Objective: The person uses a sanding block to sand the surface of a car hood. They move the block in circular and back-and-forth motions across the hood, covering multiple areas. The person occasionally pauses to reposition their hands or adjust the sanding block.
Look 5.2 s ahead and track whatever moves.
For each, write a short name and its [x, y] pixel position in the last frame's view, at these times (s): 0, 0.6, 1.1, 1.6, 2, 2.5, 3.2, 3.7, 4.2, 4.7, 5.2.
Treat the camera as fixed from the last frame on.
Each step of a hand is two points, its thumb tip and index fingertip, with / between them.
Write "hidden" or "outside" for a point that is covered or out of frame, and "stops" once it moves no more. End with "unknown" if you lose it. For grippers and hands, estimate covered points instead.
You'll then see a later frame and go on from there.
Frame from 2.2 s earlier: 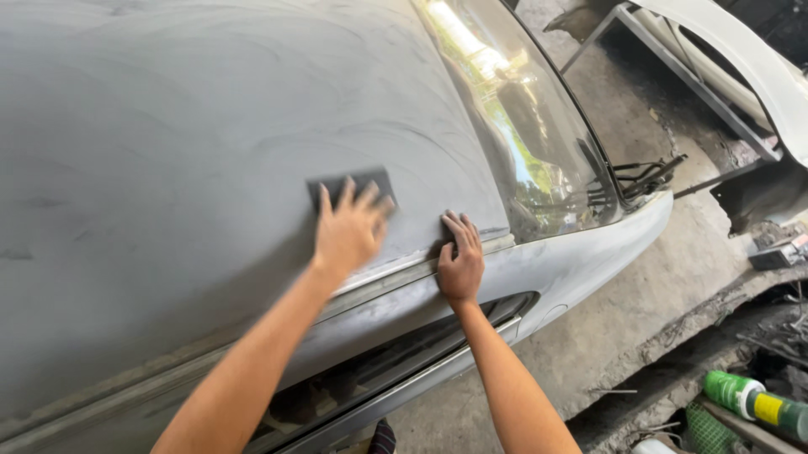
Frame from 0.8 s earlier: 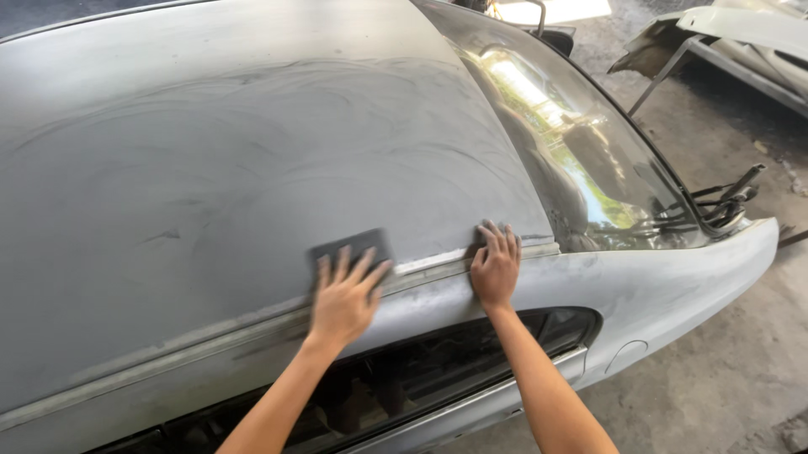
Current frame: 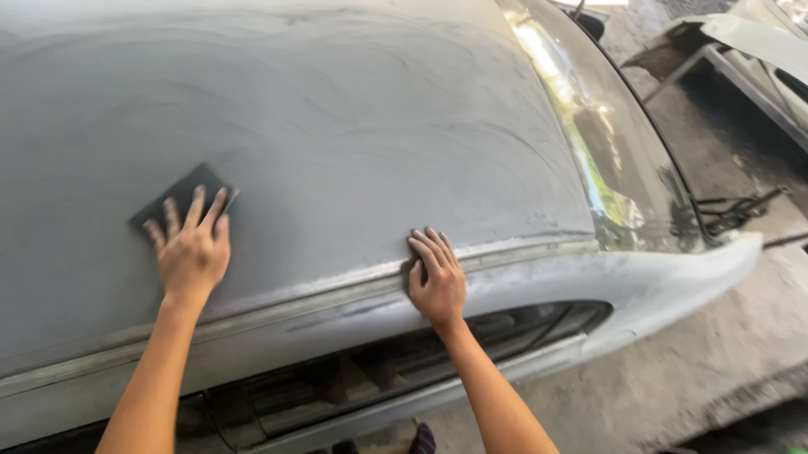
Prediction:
black sanding block: [184, 206] [264, 249] [286, 255] [268, 245] [145, 274] [145, 280] [148, 224] [116, 228] [181, 211] [207, 210] [160, 253]
left hand: [238, 215]/[235, 185] [297, 286]/[303, 252] [317, 288]/[324, 258] [296, 280]/[305, 251] [200, 300]/[189, 263] [198, 309]/[193, 274] [181, 248]/[190, 223] [157, 254]/[154, 225] [219, 237]/[216, 208] [240, 240]/[246, 213] [196, 277]/[198, 248]
right hand: [419, 261]/[412, 238] [432, 262]/[423, 240] [430, 262]/[417, 240] [434, 261]/[421, 240] [342, 272]/[331, 247] [359, 273]/[343, 254] [366, 274]/[348, 257] [368, 275]/[350, 259] [371, 279]/[352, 261] [369, 277]/[350, 260] [281, 294]/[262, 281]

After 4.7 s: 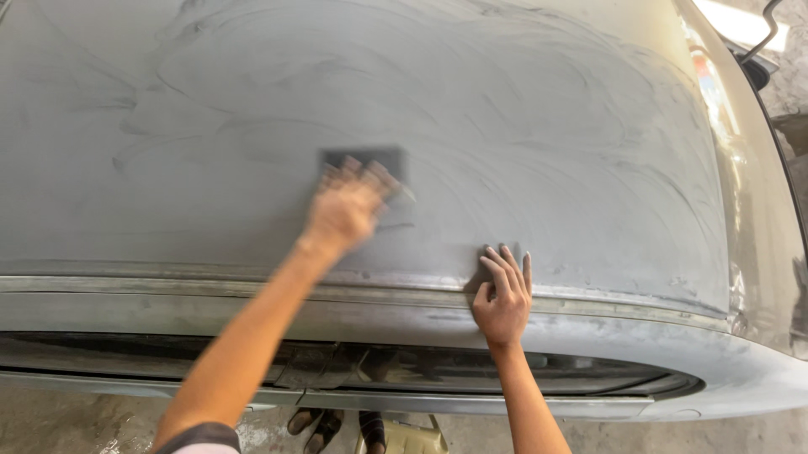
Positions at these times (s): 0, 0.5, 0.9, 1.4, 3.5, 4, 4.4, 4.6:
black sanding block: [361, 172] [313, 200] [223, 233] [256, 226] hidden [374, 169] [389, 177] [383, 118]
left hand: [382, 208]/[393, 184] [338, 232]/[344, 205] [265, 258]/[259, 227] [276, 255]/[279, 227] unknown
right hand: [495, 282]/[483, 261] [414, 273]/[403, 257] [350, 296]/[322, 277] [356, 304]/[325, 289] [364, 311]/[347, 295] [362, 302]/[352, 277] [350, 299]/[347, 270] [363, 285]/[359, 262]

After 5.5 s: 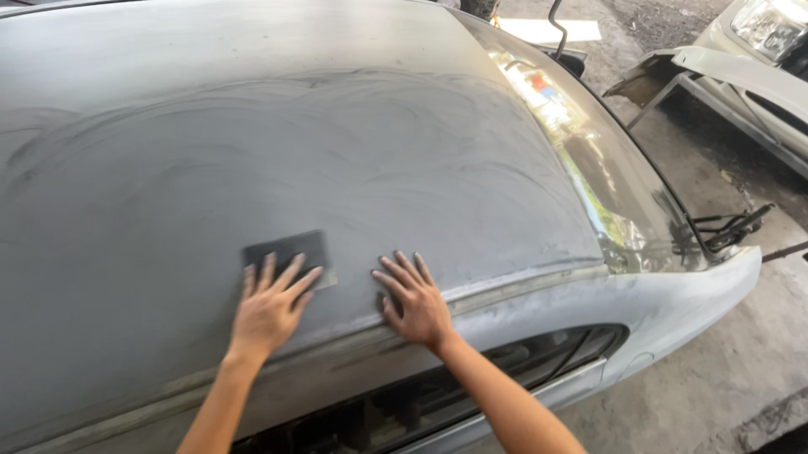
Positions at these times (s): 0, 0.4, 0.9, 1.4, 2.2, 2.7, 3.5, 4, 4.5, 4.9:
black sanding block: [287, 262] [242, 221] [248, 208] [313, 166] [313, 230] [318, 163] [386, 211] [393, 225] [365, 221] [299, 194]
left hand: [311, 293]/[314, 265] [283, 228]/[275, 210] [288, 213]/[282, 196] [348, 182]/[344, 164] [317, 246]/[315, 219] [349, 177]/[345, 157] [395, 240]/[408, 218] [398, 245]/[408, 224] [391, 243]/[391, 216] [341, 198]/[332, 178]
right hand: [386, 299]/[376, 271] [381, 307]/[372, 278] [431, 292]/[420, 268] [441, 293]/[432, 266] [446, 292]/[433, 267] [450, 294]/[436, 268] [452, 292]/[438, 265] stops

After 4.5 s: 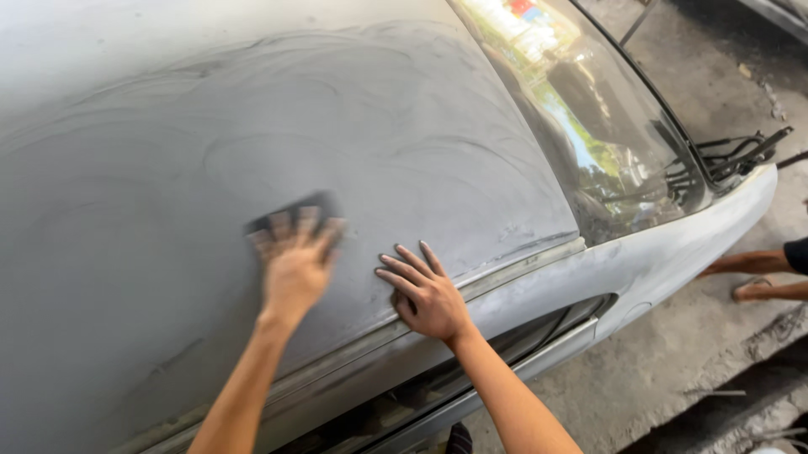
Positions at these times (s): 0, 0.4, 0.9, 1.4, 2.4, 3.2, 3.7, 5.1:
black sanding block: [295, 226] [212, 207] [222, 161] [280, 141] [297, 155] [341, 224] [292, 158] [455, 142]
left hand: [330, 246]/[326, 214] [265, 202]/[252, 179] [274, 156]/[260, 138] [337, 152]/[329, 132] [341, 173]/[333, 151] [381, 243]/[375, 214] [341, 173]/[334, 150] [473, 163]/[476, 144]
right hand: [401, 293]/[379, 269] [401, 292]/[379, 268] [405, 298]/[381, 273] [405, 297]/[381, 272] [401, 295]/[379, 267] [446, 262]/[434, 235] [457, 261]/[446, 229] [470, 268]/[450, 236]

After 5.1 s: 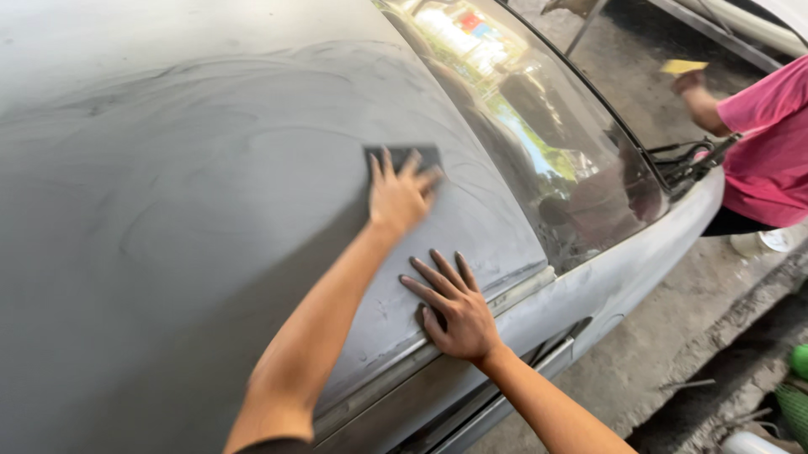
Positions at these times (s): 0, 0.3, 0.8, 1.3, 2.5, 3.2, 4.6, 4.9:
black sanding block: [404, 168] [256, 178] [236, 154] [230, 146] [267, 142] [351, 173] [304, 264] [391, 267]
left hand: [425, 189]/[427, 168] [315, 189]/[308, 163] [299, 162]/[288, 137] [290, 149]/[276, 128] [323, 153]/[311, 130] [392, 186]/[389, 162] [341, 277]/[341, 239] [425, 293]/[428, 261]
right hand: [428, 312]/[403, 278] [425, 313]/[403, 278] [426, 307]/[402, 274] [424, 305]/[401, 274] [428, 307]/[404, 275] [429, 309]/[405, 277] [418, 286]/[407, 261] [469, 264]/[457, 234]

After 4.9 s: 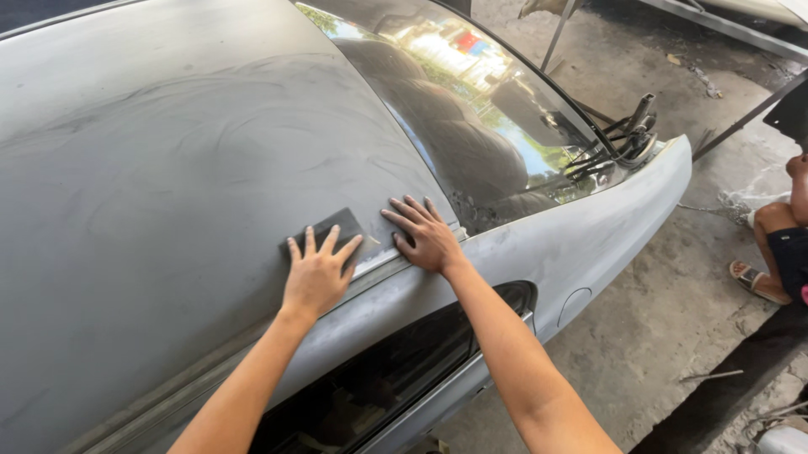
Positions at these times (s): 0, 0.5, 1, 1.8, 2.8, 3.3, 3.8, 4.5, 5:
black sanding block: [323, 241] [380, 189] [380, 229] [288, 160] [386, 186] [385, 179] [353, 184] [397, 231] [413, 221]
left hand: [355, 263]/[358, 236] [400, 210]/[409, 184] [405, 245]/[408, 217] [331, 172]/[331, 145] [411, 213]/[418, 191] [414, 205]/[420, 184] [392, 212]/[393, 189] [420, 256]/[426, 228] [432, 249]/[440, 223]
right hand: [396, 237]/[384, 211] [424, 229]/[428, 191] [435, 234]/[430, 212] [441, 233]/[435, 201] [472, 238]/[479, 218] [475, 243]/[481, 222] [472, 243]/[479, 222] stops

